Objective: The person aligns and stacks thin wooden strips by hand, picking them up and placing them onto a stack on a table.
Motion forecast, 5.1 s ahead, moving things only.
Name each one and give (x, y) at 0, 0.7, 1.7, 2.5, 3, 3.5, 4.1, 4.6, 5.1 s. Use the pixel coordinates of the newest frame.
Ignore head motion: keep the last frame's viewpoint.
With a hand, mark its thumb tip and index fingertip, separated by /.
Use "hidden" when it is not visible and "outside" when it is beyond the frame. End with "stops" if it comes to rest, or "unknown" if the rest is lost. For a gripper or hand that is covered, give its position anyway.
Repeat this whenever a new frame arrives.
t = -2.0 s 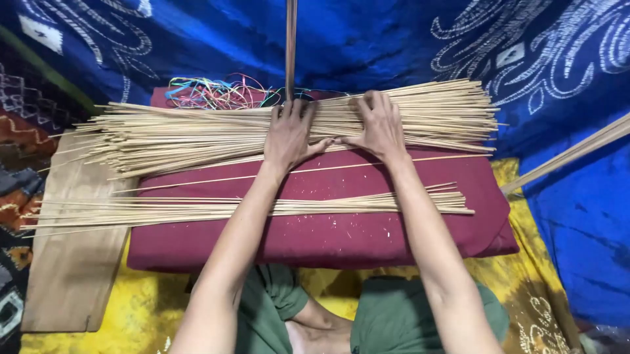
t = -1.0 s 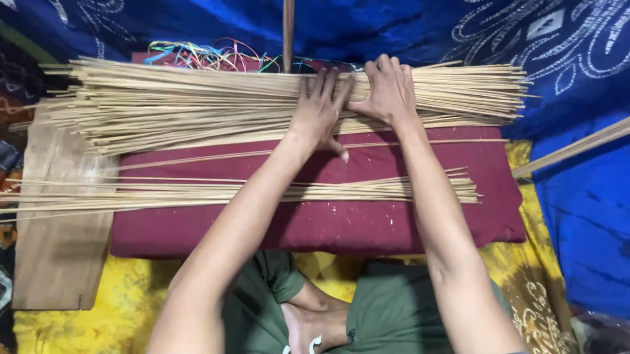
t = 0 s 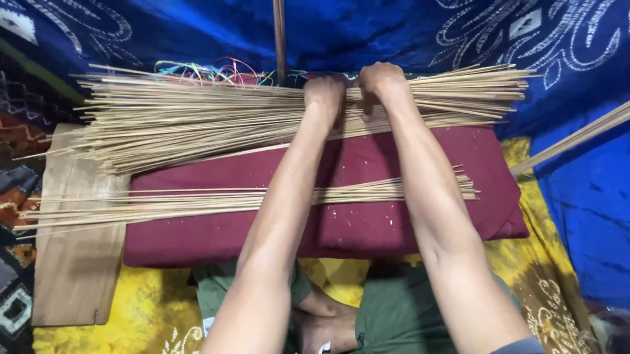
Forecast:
large bundle of thin wooden strips: (303, 111) (298, 119) (286, 119) (270, 135) stops
thin wooden strip: hidden hidden hidden (265, 129) (169, 196) (167, 204) (206, 201) (250, 189) (251, 190)
left hand: (334, 94)/(332, 95) (333, 111)/(334, 89) (330, 118)/(338, 86) (263, 137)/(269, 136) (263, 196)/(270, 191) (288, 210)/(290, 204) (290, 203)/(287, 203) (268, 193)/(265, 192) (275, 195)/(270, 195)
right hand: (372, 120)/(367, 91) (369, 127)/(364, 92) (364, 134)/(364, 127) (417, 146)/(407, 142) (373, 193)/(366, 185) (353, 207)/(344, 199) (342, 203)/(341, 201) (358, 194)/(354, 189) (349, 194)/(343, 189)

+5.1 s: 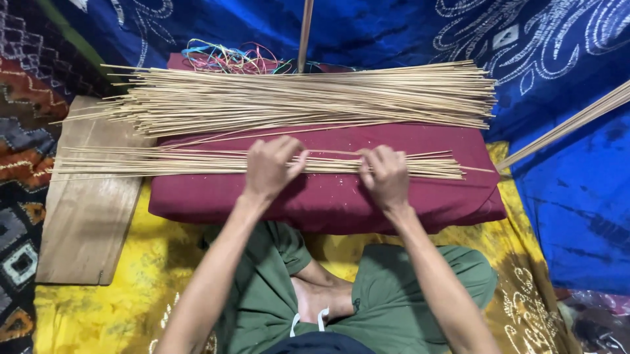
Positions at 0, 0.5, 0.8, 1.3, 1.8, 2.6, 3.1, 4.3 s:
thin wooden strip: (282, 149) (293, 160) (270, 150) (274, 155) (282, 158) (274, 155) (281, 145) (314, 152)
left hand: (304, 153)/(300, 153) (324, 167)/(317, 166) (289, 152)/(282, 153) (303, 160)/(296, 159) (320, 166)/(311, 165) (315, 161)/(312, 158) (305, 153)/(308, 149) (308, 154)/(310, 150)
right hand: (365, 160)/(361, 155) (342, 170)/(339, 166) (375, 161)/(372, 156) (364, 168)/(359, 163) (342, 169)/(341, 166) (348, 161)/(350, 162) (357, 156)/(354, 153) (359, 159)/(360, 159)

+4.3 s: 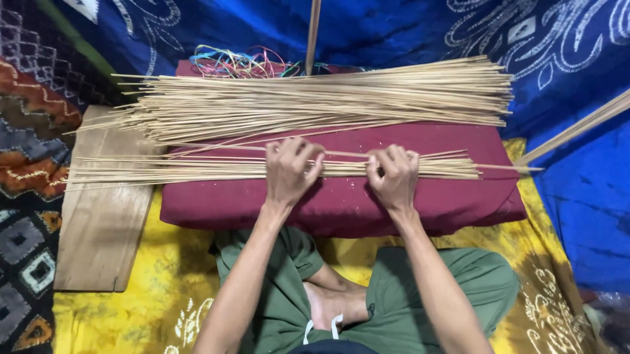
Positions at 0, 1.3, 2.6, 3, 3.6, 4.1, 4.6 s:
thin wooden strip: (325, 152) (420, 164) (411, 159) (352, 155) (330, 143) (290, 148) (261, 141)
left hand: (318, 155)/(321, 151) (328, 159)/(331, 156) (316, 147)/(315, 145) (327, 156)/(327, 155) (304, 140)/(303, 140) (326, 149)/(323, 150) (305, 140)/(305, 137)
right hand: (372, 159)/(372, 158) (370, 160)/(370, 158) (369, 157)/(370, 153) (366, 161)/(362, 153) (377, 149)/(372, 140) (366, 157)/(359, 149) (382, 150)/(376, 141)

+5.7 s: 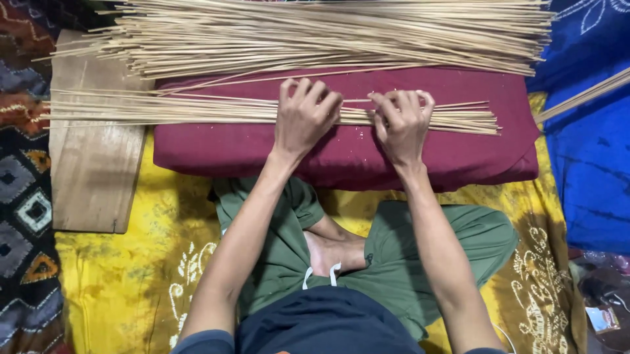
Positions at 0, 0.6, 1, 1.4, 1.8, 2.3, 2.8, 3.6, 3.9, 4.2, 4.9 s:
thin wooden strip: (226, 90) (217, 77) (212, 79) (215, 81) (248, 91) (245, 85) (260, 87) (296, 89) (302, 91) (300, 92) (354, 100)
left hand: (335, 100)/(335, 100) (333, 93)/(333, 98) (328, 95)/(334, 98) (332, 93)/(330, 100) (327, 93)/(326, 94) (338, 99)/(338, 102) (323, 93)/(324, 89) (324, 94)/(323, 88) (321, 94)/(322, 93) (317, 94)/(316, 92) (324, 99)/(324, 97)
right hand: (377, 109)/(371, 98) (377, 106)/(374, 103) (374, 108)/(371, 103) (378, 109)/(374, 104) (390, 106)/(386, 100) (373, 111)/(371, 107) (388, 107)/(385, 99) (389, 106)/(385, 101) (387, 107)/(383, 100) (381, 109)/(376, 103) (388, 107)/(386, 104)

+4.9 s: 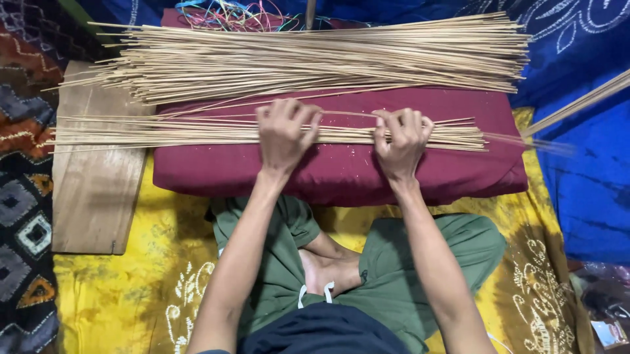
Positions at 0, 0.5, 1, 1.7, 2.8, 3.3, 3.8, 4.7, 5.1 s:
small bundle of thin wooden strips: (269, 133) (269, 133) (269, 133) (269, 133) (269, 133) (310, 123) (305, 123) (293, 122) (280, 131)
thin wooden strip: (345, 113) (372, 114) (370, 127) (365, 117) (315, 107) hidden hidden hidden hidden
left hand: (316, 113)/(316, 112) (304, 114)/(306, 111) (309, 131)/(311, 128) (278, 117)/(283, 111) (304, 114)/(310, 113) (289, 109)/(291, 106) (321, 121)/(320, 106) (343, 123)/(344, 108) (343, 85)/(344, 67)
right hand: (379, 119)/(377, 116) (374, 119)/(374, 115) (345, 132)/(341, 127) (336, 124)/(328, 116) (347, 125)/(340, 114) (387, 121)/(384, 115) (406, 127)/(410, 106) (511, 98)/(494, 84) (413, 79)/(416, 60)

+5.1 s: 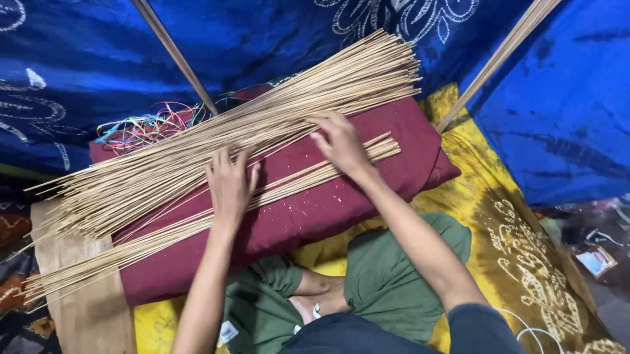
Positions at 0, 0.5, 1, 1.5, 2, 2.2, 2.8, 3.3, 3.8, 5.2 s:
thin wooden strip: hidden (236, 129) (160, 185) (133, 231) (138, 242) (146, 237) (168, 216) (187, 214) (179, 222) (173, 225)
left hand: (257, 164)/(250, 151) (223, 144)/(221, 143) (206, 160)/(210, 157) (210, 206)/(212, 202) (213, 211)/(214, 210) (244, 201)/(245, 198) (223, 199)/(225, 195) (226, 202)/(226, 197) (234, 202)/(233, 201) (264, 201)/(264, 200)
right hand: (313, 136)/(307, 120) (300, 114)/(296, 112) (306, 129)/(299, 128) (312, 171)/(301, 168) (322, 172)/(312, 169) (305, 182)/(297, 178) (319, 167)/(311, 166) (321, 169)/(312, 169) (313, 181)/(303, 178) (302, 195)/(293, 192)

